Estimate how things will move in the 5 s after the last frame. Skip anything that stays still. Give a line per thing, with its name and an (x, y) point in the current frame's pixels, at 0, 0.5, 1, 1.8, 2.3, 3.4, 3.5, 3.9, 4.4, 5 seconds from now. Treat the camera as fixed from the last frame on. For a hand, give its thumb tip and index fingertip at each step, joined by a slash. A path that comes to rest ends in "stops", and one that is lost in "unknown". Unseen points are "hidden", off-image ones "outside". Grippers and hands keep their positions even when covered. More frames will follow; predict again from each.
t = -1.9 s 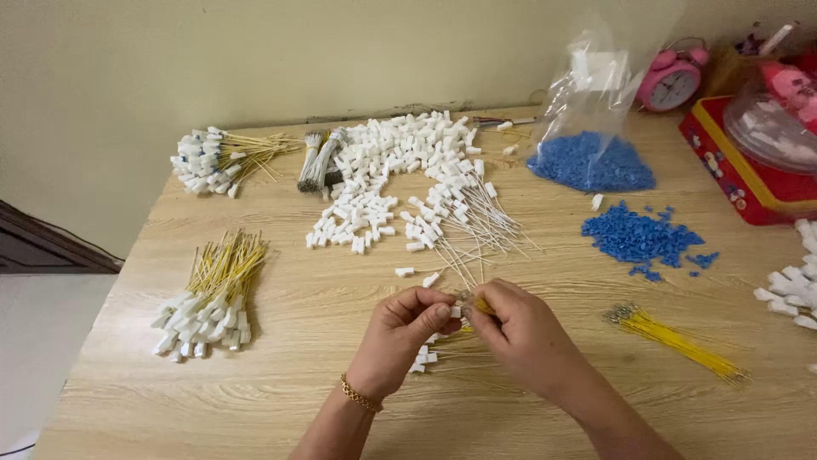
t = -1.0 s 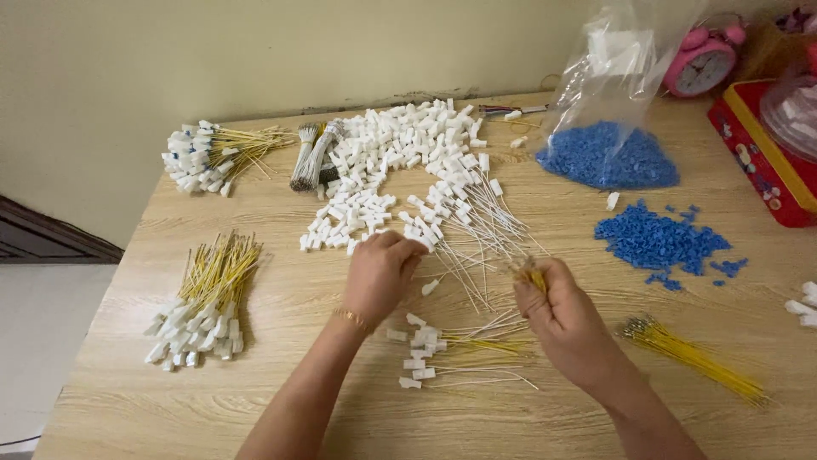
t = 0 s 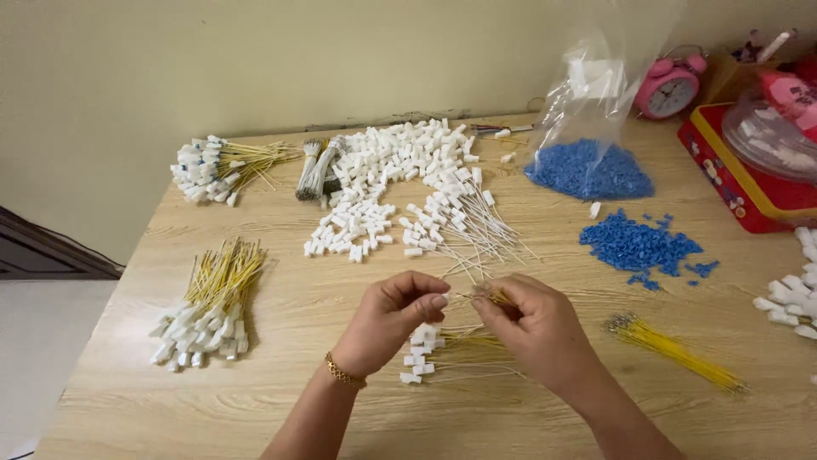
small bunch of yellow wires: (498, 298) (484, 315) (485, 313) (466, 321) (532, 266) (528, 273) (523, 276) (498, 300) (478, 321) (468, 319)
white connector with wire: (443, 298) (445, 313) (452, 321) (444, 325) hidden hidden hidden hidden hidden hidden
white connector with wire: hidden hidden hidden hidden hidden (429, 241) (428, 253) (430, 306) (445, 324) (444, 327)
left hand: (438, 299)/(446, 293) (439, 315)/(448, 308) (437, 318)/(447, 313) (435, 321)/(442, 318) (429, 254)/(431, 251) (438, 248)/(434, 240) (437, 262)/(438, 254) (434, 317)/(435, 303) (437, 330)/(440, 319) (440, 329)/(443, 320)
right hand: (479, 307)/(478, 300) (474, 327)/(473, 305) (469, 328)/(486, 328) (456, 326)/(463, 328) (515, 274)/(511, 282) (505, 289)/(502, 287) (501, 292)/(497, 286) (471, 315)/(477, 314) (463, 335)/(473, 330) (459, 331)/(462, 324)

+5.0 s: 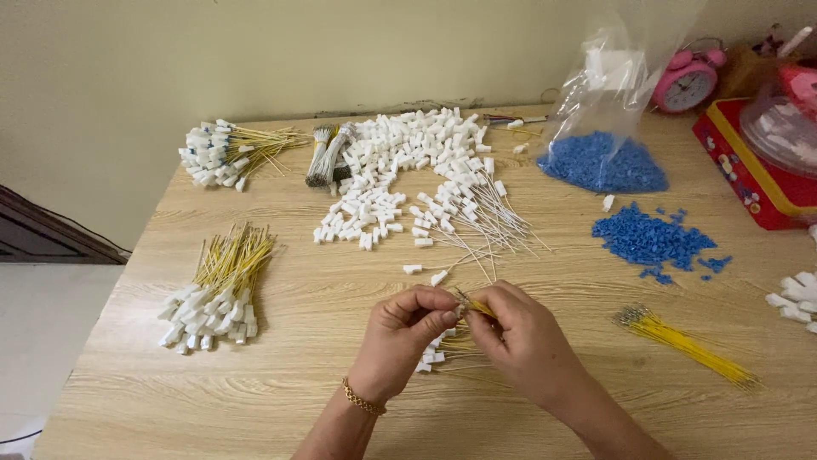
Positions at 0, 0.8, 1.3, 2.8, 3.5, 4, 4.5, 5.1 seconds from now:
small bunch of yellow wires: (480, 307) (531, 263) (538, 256) (489, 304) (476, 307) (502, 284) (512, 279) (505, 291)
white connector with wire: hidden hidden (444, 214) (456, 311) (452, 308) hidden hidden hidden
white connector with wire: hidden hidden hidden (416, 258) (416, 258) (416, 258) (414, 254) (431, 270)
left hand: (451, 316)/(454, 308) (437, 226)/(444, 217) (441, 221)/(444, 216) (444, 306)/(454, 300) (442, 304)/(450, 299) (432, 319)/(434, 312) (419, 258)/(415, 252) (433, 274)/(434, 264)
right hand: (471, 319)/(473, 312) (520, 273)/(518, 272) (520, 268)/(514, 262) (477, 320)/(475, 311) (465, 313)/(473, 307) (493, 288)/(485, 287) (495, 288)/(492, 291) (489, 305)/(487, 297)

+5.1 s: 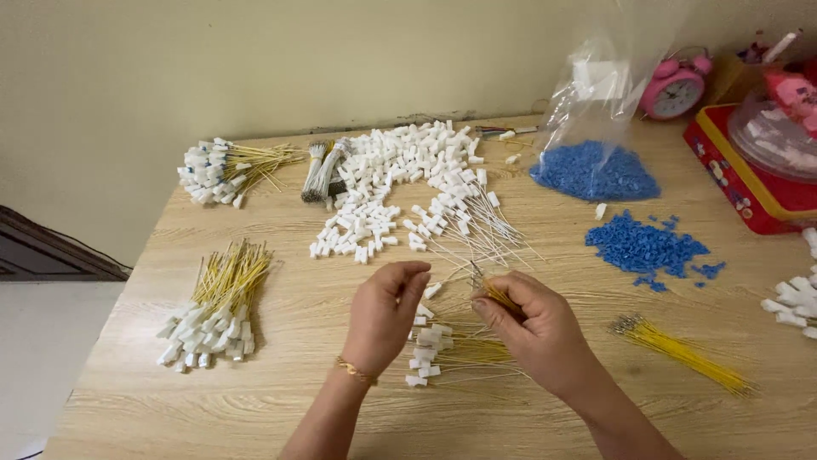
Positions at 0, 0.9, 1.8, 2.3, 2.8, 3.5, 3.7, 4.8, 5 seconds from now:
small bunch of yellow wires: (495, 294) (481, 307) (468, 309) (498, 276) (502, 292) (493, 309) (494, 308) (470, 304) (505, 274)
white connector with wire: (423, 275) (454, 312) (444, 318) hidden hidden hidden hidden hidden hidden
white connector with wire: (402, 279) (402, 279) (402, 279) (395, 280) (419, 285) (448, 311) (447, 314) (452, 308) hidden
left hand: (425, 279)/(427, 269) (448, 296)/(461, 310) (438, 312)/(445, 317) (396, 285)/(392, 270) (422, 289)/(424, 281) (444, 310)/(455, 301) (439, 305)/(451, 303) (443, 311)/(448, 308) (433, 315)/(433, 310)
right hand: (479, 308)/(478, 301) (474, 323)/(477, 312) (460, 314)/(471, 322) (489, 287)/(482, 286) (480, 302)/(476, 298) (472, 321)/(471, 317) (476, 320)/(476, 315) (465, 314)/(462, 307) (501, 280)/(486, 282)

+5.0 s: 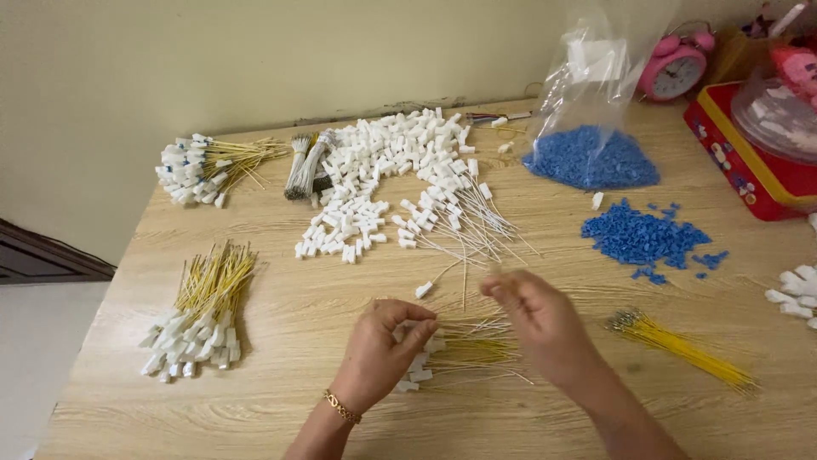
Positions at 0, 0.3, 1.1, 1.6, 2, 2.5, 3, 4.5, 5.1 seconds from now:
small bunch of yellow wires: (502, 281) (529, 266) (531, 269) (529, 278) (474, 308) (472, 329) (474, 323) (527, 267) (532, 267)
white connector with wire: hidden hidden hidden (433, 219) (433, 306) (439, 326) (440, 325) hidden hidden
left hand: (429, 324)/(429, 318) (420, 234)/(420, 233) (430, 223)/(437, 218) (437, 221)/(438, 214) (427, 309)/(436, 295) (432, 325)/(441, 313) (433, 325)/(442, 315) (446, 228)/(458, 223) (457, 239)/(454, 228)
right hand: (497, 289)/(483, 290) (519, 276)/(512, 278) (508, 279)/(502, 276) (507, 283)/(501, 278) (466, 320)/(468, 304) (468, 341)/(473, 323) (465, 335)/(471, 325) (511, 278)/(507, 276) (507, 276)/(506, 273)

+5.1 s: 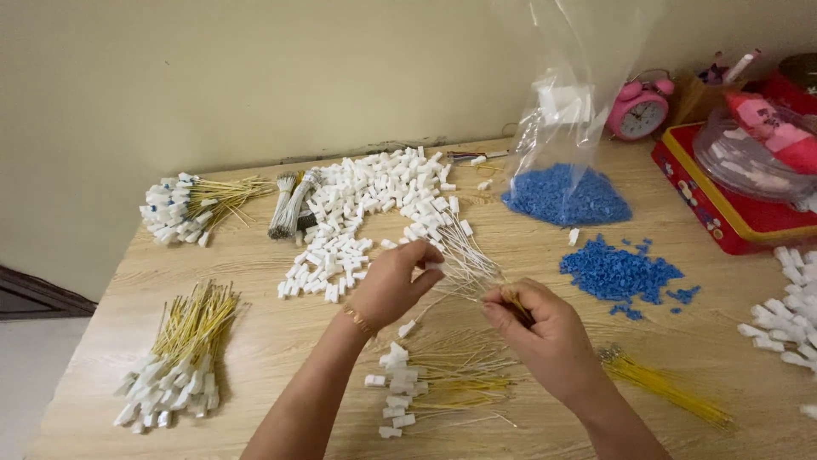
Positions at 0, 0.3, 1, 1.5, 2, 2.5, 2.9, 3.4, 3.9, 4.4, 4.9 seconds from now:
small bunch of yellow wires: (513, 302) (473, 336) (463, 363) (461, 357) (512, 294) (495, 317) (494, 328) (469, 347) stops
white connector with wire: (433, 266) (423, 327) (431, 355) (435, 354) (436, 363) stops
white connector with wire: (407, 328) (407, 328) (407, 328) (407, 328) (407, 328) (405, 311) (415, 336) (430, 350) stops
left hand: (440, 272)/(437, 261) (422, 342)/(426, 328) (422, 372)/(430, 359) (428, 367)/(432, 357) (418, 353)/(409, 348) (409, 311)/(399, 313) (426, 338)/(428, 327) (437, 354)/(439, 346) (421, 353)/(428, 336) (420, 359)/(427, 341) (426, 359)/(432, 342)
right hand: (489, 311)/(488, 307) (458, 350)/(465, 339) (442, 382)/(454, 372) (448, 371)/(459, 366) (505, 306)/(503, 300) (480, 326)/(474, 321) (466, 338)/(462, 331) (451, 355)/(453, 347) (456, 361)/(459, 351) stops

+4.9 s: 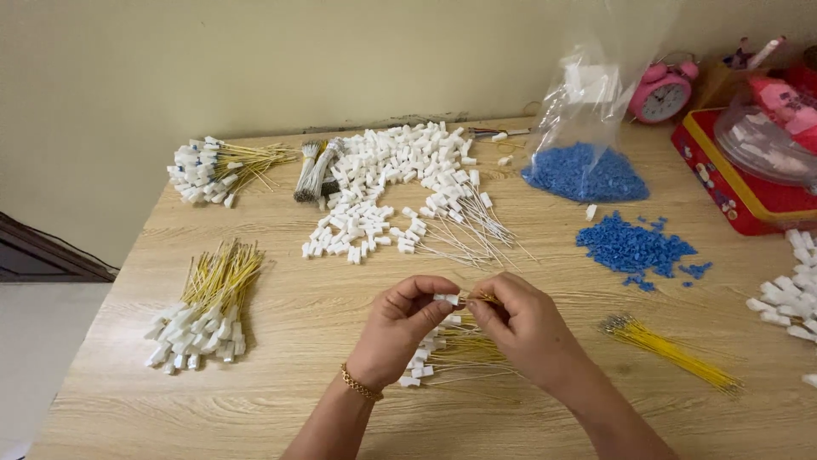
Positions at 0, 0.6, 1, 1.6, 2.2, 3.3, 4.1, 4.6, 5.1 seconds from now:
small bunch of yellow wires: (485, 296) (472, 295) (502, 260) (493, 275) (477, 299) (472, 293) (476, 271) (494, 278) (489, 292)
white connector with wire: hidden hidden hidden (415, 262) (444, 299) (447, 300) hidden hidden hidden
white connector with wire: hidden hidden hidden hidden hidden hidden hidden (415, 251) (436, 285)
left hand: (447, 306)/(452, 290) (444, 311)/(449, 297) (404, 250)/(406, 243) (419, 267)/(420, 260) (432, 298)/(443, 289) (439, 303)/(445, 293) (405, 248)/(409, 239) (414, 256)/(413, 251) (431, 288)/(438, 276)
right hand: (471, 307)/(476, 304) (470, 303)/(468, 304) (499, 272)/(499, 271) (478, 285)/(473, 281) (471, 305)/(470, 298) (466, 307)/(472, 308) (475, 282)/(466, 265) (474, 284)/(472, 284) (470, 296)/(469, 293)

